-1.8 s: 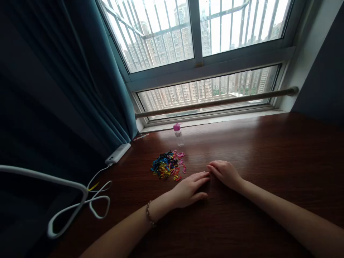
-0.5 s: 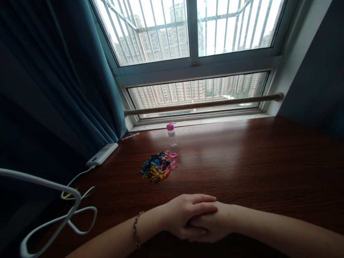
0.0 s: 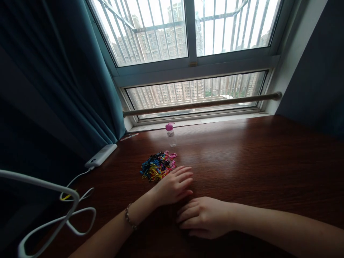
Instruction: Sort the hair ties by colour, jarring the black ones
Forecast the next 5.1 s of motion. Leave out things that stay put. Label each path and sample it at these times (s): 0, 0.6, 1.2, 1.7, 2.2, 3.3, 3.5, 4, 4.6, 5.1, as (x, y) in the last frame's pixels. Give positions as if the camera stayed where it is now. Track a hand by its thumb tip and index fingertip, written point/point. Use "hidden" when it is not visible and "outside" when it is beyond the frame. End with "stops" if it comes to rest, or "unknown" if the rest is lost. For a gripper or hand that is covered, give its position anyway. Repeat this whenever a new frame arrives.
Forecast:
pile of colourful hair ties: (157, 166) (162, 162) (170, 168) (175, 171) (175, 165) (188, 162) (191, 157) (190, 157) (190, 157) (196, 153)
left hand: (192, 194)/(196, 183) (172, 164)/(164, 154) (184, 174)/(191, 162) (164, 159)/(158, 154) (172, 159)/(174, 155) (162, 159)/(154, 155) (164, 160)/(158, 155) (164, 167)/(152, 176) (179, 169)/(179, 157) (167, 163)/(157, 158)
right hand: (191, 238)/(181, 234) (191, 237)/(182, 233) (192, 237)/(181, 233) (188, 232)/(177, 217) (182, 182)/(174, 173) (176, 206)/(167, 198) (182, 180)/(176, 173) (204, 150)/(202, 146) (205, 150)/(204, 147) (179, 190)/(169, 186)

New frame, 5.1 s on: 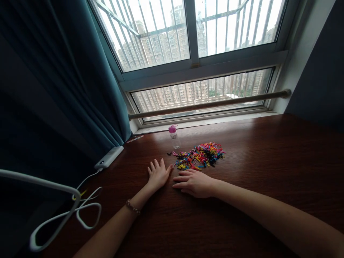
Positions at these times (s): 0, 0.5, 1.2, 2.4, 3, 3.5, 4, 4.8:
pile of colourful hair ties: (200, 156) (199, 154) (205, 154) (200, 153) (198, 155) (205, 158) (208, 155) (208, 155)
clear jar with pink lid: (174, 137) (174, 137) (174, 137) (175, 136) (180, 137) (201, 143) (230, 129) (228, 130)
left hand: (171, 165)/(162, 160) (191, 154)/(185, 150) (199, 152)/(192, 144) (181, 143)/(171, 135) (186, 143)/(180, 139) (204, 153)/(199, 142) (202, 150)/(199, 144) (202, 151)/(201, 146)
right hand: (182, 194)/(173, 189) (205, 149)/(203, 143) (212, 142)/(210, 139) (197, 165)/(193, 153) (200, 153)/(199, 145) (202, 148)/(202, 141) (228, 134)/(232, 130) (226, 136)/(239, 130)

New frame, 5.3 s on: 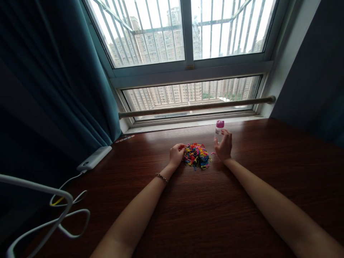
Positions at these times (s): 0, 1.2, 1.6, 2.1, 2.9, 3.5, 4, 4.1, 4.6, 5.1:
black hair tie: hidden hidden hidden hidden hidden (184, 145) (197, 179) (197, 179) (199, 182) hidden
left hand: (185, 148)/(186, 147) (189, 151)/(191, 148) (189, 152)/(190, 150) (182, 151)/(183, 143) (184, 146)/(184, 146) (182, 144)/(185, 143) (194, 177)/(199, 178) (195, 179)/(200, 179) (197, 179)/(202, 182) (200, 183)/(199, 185)
right hand: (217, 138)/(221, 130) (203, 148)/(200, 146) (203, 148)/(200, 146) (203, 148)/(200, 146) (203, 148)/(200, 147) (199, 151)/(197, 152) (202, 162)/(198, 157) (202, 162)/(197, 159) (205, 153)/(205, 151) (206, 151)/(207, 149)

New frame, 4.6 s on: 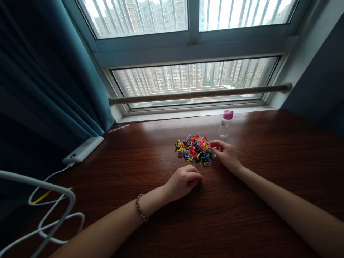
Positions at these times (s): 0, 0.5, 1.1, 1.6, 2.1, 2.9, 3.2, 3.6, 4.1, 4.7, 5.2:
black hair tie: (202, 182) hidden hidden (198, 198) stops
black hair tie: hidden (203, 172) (203, 172) (201, 173) (200, 179) stops
left hand: (199, 179)/(205, 181) (203, 183)/(202, 185) (192, 166)/(195, 164) (184, 160)/(186, 158) (184, 159)/(184, 161) (182, 154)/(183, 154) (182, 155)/(183, 152) (184, 155)/(182, 155) (182, 154)/(180, 155) (181, 153)/(183, 152) (185, 156)/(188, 154)
right hand: (209, 148)/(209, 145) (211, 146)/(211, 143) (204, 157)/(204, 152) (200, 168)/(199, 170) (206, 153)/(205, 158) (208, 151)/(206, 155) (208, 151)/(206, 155) (208, 151)/(206, 155) (206, 154)/(203, 152) stops

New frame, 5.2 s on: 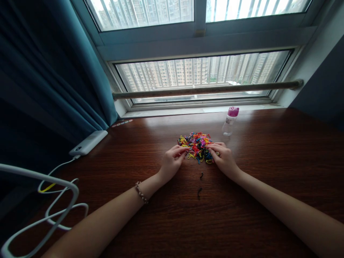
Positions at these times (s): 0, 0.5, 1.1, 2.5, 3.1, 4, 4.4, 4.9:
black hair tie: (190, 148) (207, 189) (197, 187) (197, 187) (197, 187) (197, 187) hidden hidden
black hair tie: hidden hidden hidden hidden hidden (191, 155) (201, 177) (199, 183)
left hand: (187, 153)/(191, 150) (204, 188)/(213, 189) (178, 154)/(180, 153) (180, 152)/(185, 147) (180, 154)/(187, 151) (190, 155)/(191, 156) (198, 173)/(202, 173) (191, 162)/(199, 156)
right hand: (210, 149)/(205, 149) (213, 146)/(209, 149) (202, 175)/(204, 183) (204, 163)/(206, 172) (210, 151)/(206, 151) (210, 148)/(209, 149) (211, 148)/(209, 150) (204, 168)/(202, 172)

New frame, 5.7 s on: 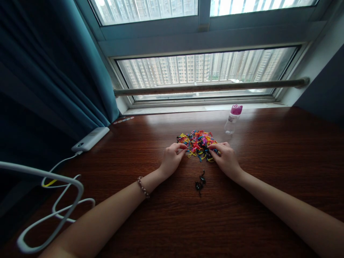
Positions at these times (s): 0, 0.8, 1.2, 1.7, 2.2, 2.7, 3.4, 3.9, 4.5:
black hair tie: hidden (200, 164) (200, 165) (203, 175) hidden hidden hidden hidden hidden
black hair tie: hidden hidden hidden hidden hidden hidden (191, 151) (197, 160) (204, 174)
left hand: (186, 150)/(187, 148) (196, 163)/(198, 163) (197, 163)/(199, 164) (184, 148)/(183, 149) (200, 166)/(206, 153) (195, 159)/(200, 157) (191, 152)/(190, 150) (196, 160)/(197, 160) (202, 174)/(203, 174)

